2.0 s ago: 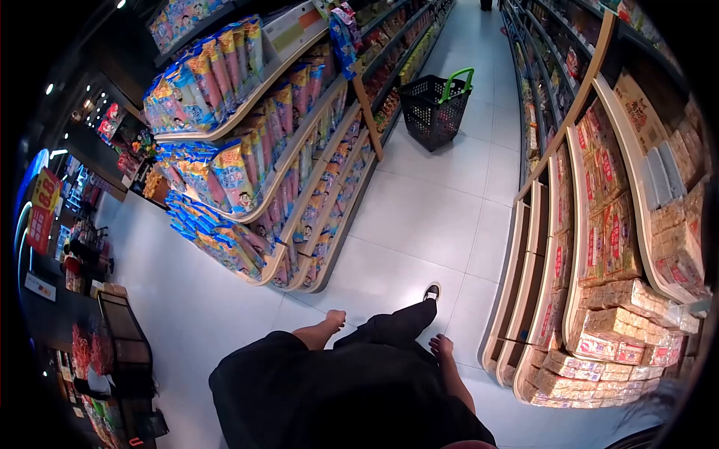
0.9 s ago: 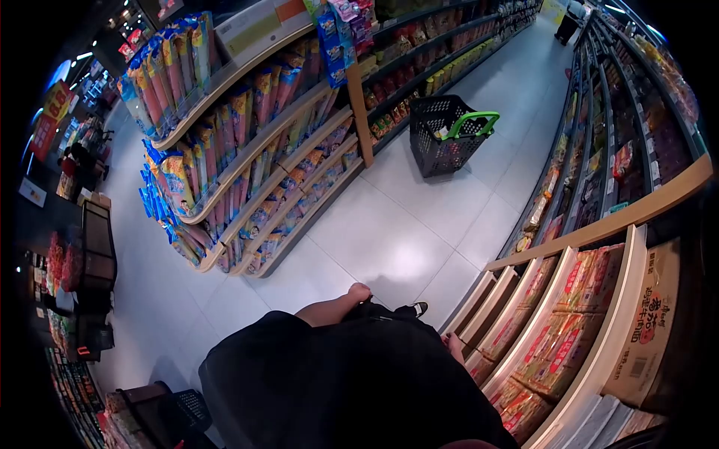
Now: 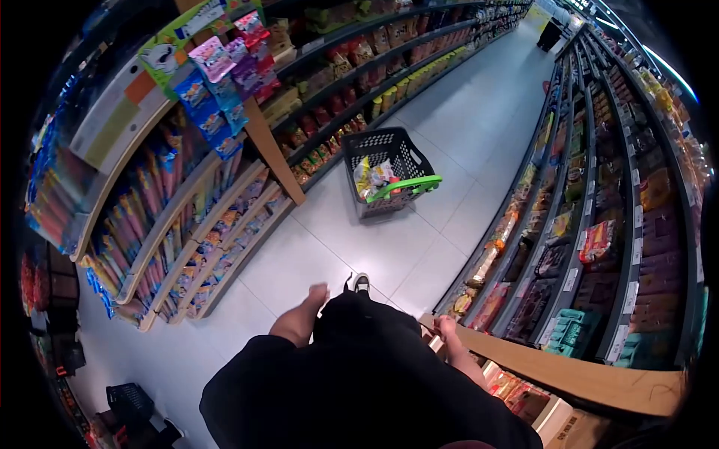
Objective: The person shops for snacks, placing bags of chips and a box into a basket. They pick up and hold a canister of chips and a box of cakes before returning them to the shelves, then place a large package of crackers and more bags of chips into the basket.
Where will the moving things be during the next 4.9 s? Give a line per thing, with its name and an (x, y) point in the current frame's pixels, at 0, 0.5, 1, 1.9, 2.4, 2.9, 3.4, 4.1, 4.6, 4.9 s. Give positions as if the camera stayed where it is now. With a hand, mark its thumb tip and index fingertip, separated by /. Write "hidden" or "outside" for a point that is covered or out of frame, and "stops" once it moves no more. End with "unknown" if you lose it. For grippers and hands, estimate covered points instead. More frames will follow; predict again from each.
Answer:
black shopping basket with green handle: (385, 172) (385, 172) (369, 174) (388, 175) (383, 160) (382, 151) (390, 139) (400, 117) (401, 121) (399, 130)
white and red chip bag: (380, 175) (380, 175) (380, 175) (380, 175) (380, 175) (383, 177) (395, 148) (395, 118) (394, 125) (384, 137)
left hand: (329, 291)/(327, 293) (414, 175)/(416, 182) (368, 170)/(367, 171) (357, 161)/(351, 163) (356, 162)/(351, 166) (351, 166)/(346, 170) (353, 156)/(340, 156) (398, 146)/(371, 135) (394, 133)/(379, 123) (382, 138)/(380, 136)
right hand: (440, 316)/(436, 319) (445, 272)/(443, 273) (496, 244)/(499, 244) (413, 162)/(414, 164) (384, 181)/(379, 179) (386, 188)/(385, 189) (403, 153)/(400, 152) (406, 126)/(400, 128) (403, 141)/(401, 142) (393, 157)/(393, 163)

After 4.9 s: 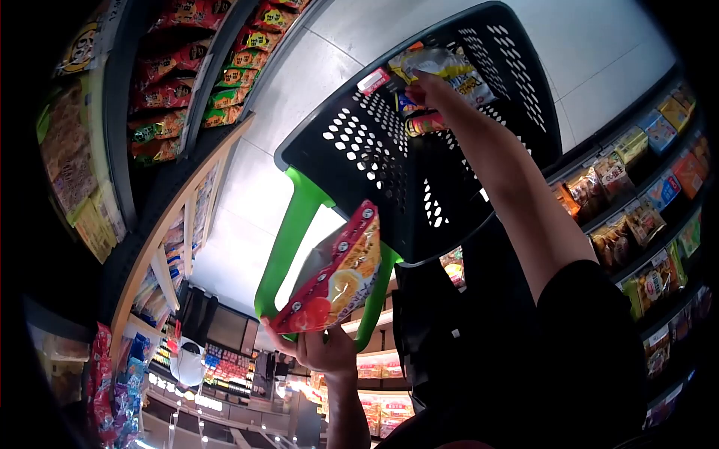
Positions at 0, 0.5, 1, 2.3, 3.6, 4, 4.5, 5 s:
black shopping basket with green handle: (416, 140) (419, 137) (415, 110) stops
yellow chip bag: (433, 65) (430, 65) (477, 156) hidden hidden hidden hidden hidden
left hand: (324, 312)/(317, 304) (332, 318)/(320, 310) (334, 319)/(334, 327) unknown
right hand: (412, 70)/(410, 83) (411, 76)/(407, 88) (476, 162)/(467, 161) unknown

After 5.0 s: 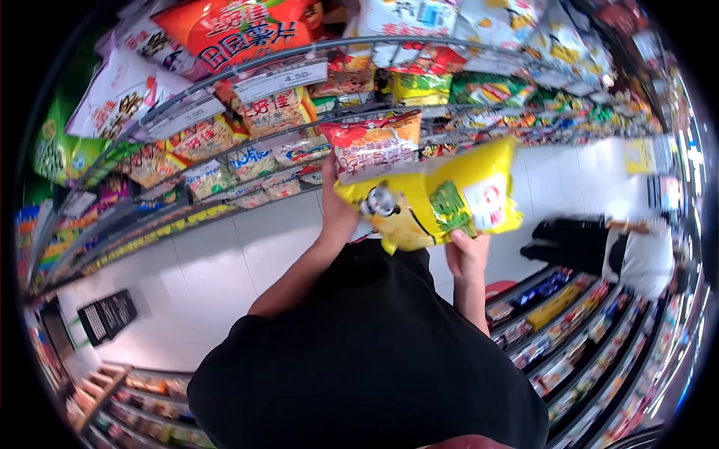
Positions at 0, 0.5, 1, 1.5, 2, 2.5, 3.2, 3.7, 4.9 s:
white and red chip bag: (374, 152) (280, 220) (290, 207) (339, 154) (388, 148) (362, 188) (323, 208) (369, 177) (450, 174)
yellow chip bag: (433, 200) (371, 109) (359, 99) (466, 133) (458, 141) (398, 121) (356, 92) stops
left hand: (373, 187)/(337, 152) (288, 228)/(245, 227) (300, 218)/(256, 213) (343, 173)/(303, 141) (396, 160)/(358, 127) (357, 184)/(312, 176) (330, 222)/(290, 208) (365, 183)/(338, 158) (437, 175)/(440, 164)
right hand: (450, 233)/(467, 198) (386, 116)/(387, 92) (380, 110)/(378, 94) (481, 145)/(489, 135) (476, 156)/(486, 140) (428, 131)/(430, 110) (376, 104)/(387, 80) (385, 198)/(381, 178) (478, 198)/(468, 190)

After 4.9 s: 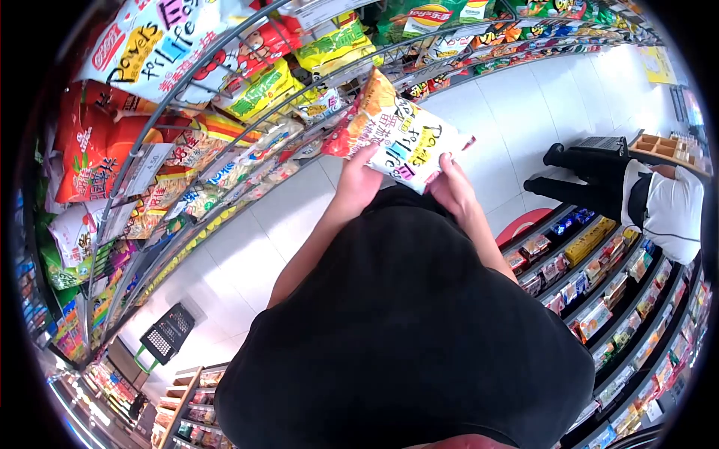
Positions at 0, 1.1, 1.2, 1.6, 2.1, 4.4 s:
left hand: (372, 145)/(378, 128) (412, 297)/(408, 297) (409, 292)/(405, 291) (345, 335)/(346, 329) (349, 313)/(357, 313) (215, 388)/(216, 388)
right hand: (436, 155)/(432, 143) (358, 90)/(357, 80) (349, 88)/(354, 77) (336, 121)/(344, 101) (324, 193)/(328, 194) (166, 358)/(167, 358)

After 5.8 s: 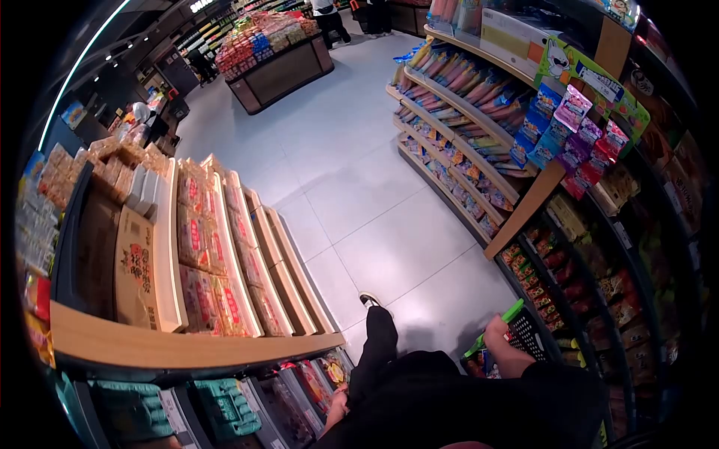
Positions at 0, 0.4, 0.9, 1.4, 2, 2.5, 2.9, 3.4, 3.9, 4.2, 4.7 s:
black shopping basket with green handle: (508, 350) (529, 351) (508, 355) (512, 360) (480, 330) (466, 307) (476, 319) (503, 344) (529, 385) (539, 400) (548, 414)
left hand: (347, 390)/(351, 384) (342, 323)/(348, 319) (356, 225)/(353, 220) (420, 192)/(418, 197) (467, 223)/(465, 229) (458, 225)/(455, 222) (466, 268)/(474, 258) (510, 295)/(516, 294) (551, 365)/(553, 348) (562, 387)/(567, 367) (571, 401)/(579, 387)
right hand: (499, 315)/(495, 324) (501, 329)/(502, 337) (498, 332)/(495, 346) (507, 337)/(507, 346) (446, 270)/(447, 283) (432, 254)/(436, 265) (438, 279)/(439, 294) (370, 367)/(365, 367) (387, 379)/(382, 378) (408, 412)/(402, 410) outside

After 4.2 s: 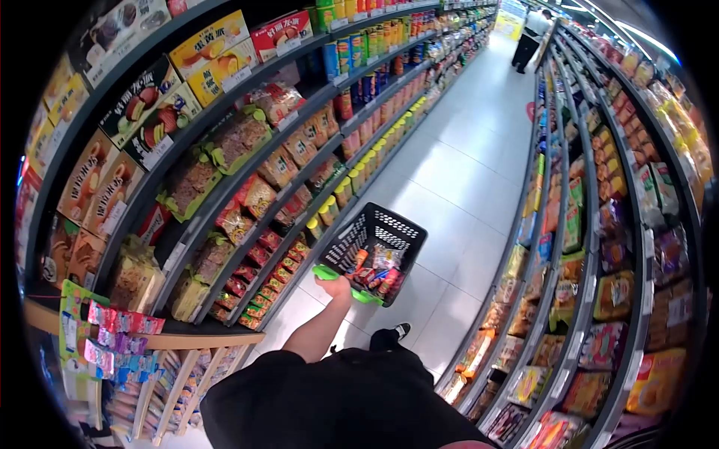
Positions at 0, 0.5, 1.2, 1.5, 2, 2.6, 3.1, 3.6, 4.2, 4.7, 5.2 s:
black shopping basket with green handle: (371, 254) (395, 218) (427, 175) (440, 163) (434, 170) (431, 198) (443, 192) (441, 190) (441, 183) (443, 176) (445, 166)
small red snack box: (362, 274) (362, 274) (362, 274) (362, 274) (362, 274) (422, 215) (444, 205) (435, 209) stops
pink chip canister: (389, 281) (389, 281) (389, 281) (389, 281) (389, 281) (389, 281) (455, 205) (444, 215) stops
left hand: (337, 269)/(316, 271) (355, 235)/(338, 232) (385, 185)/(375, 179) (397, 165)/(388, 158) (402, 166)/(394, 165) (388, 185)/(382, 186) (407, 187)/(396, 190) (416, 184)/(402, 186) (420, 176)/(407, 180) (427, 173)/(413, 177) (436, 165)/(421, 169)
right hand: (422, 387)/(423, 392) (490, 260)/(488, 262) (513, 243)/(513, 247) (475, 205)/(476, 209) (429, 210)/(434, 214) (423, 215)/(429, 217) (448, 200)/(453, 208) (436, 207)/(438, 216) (441, 200)/(438, 213) stops

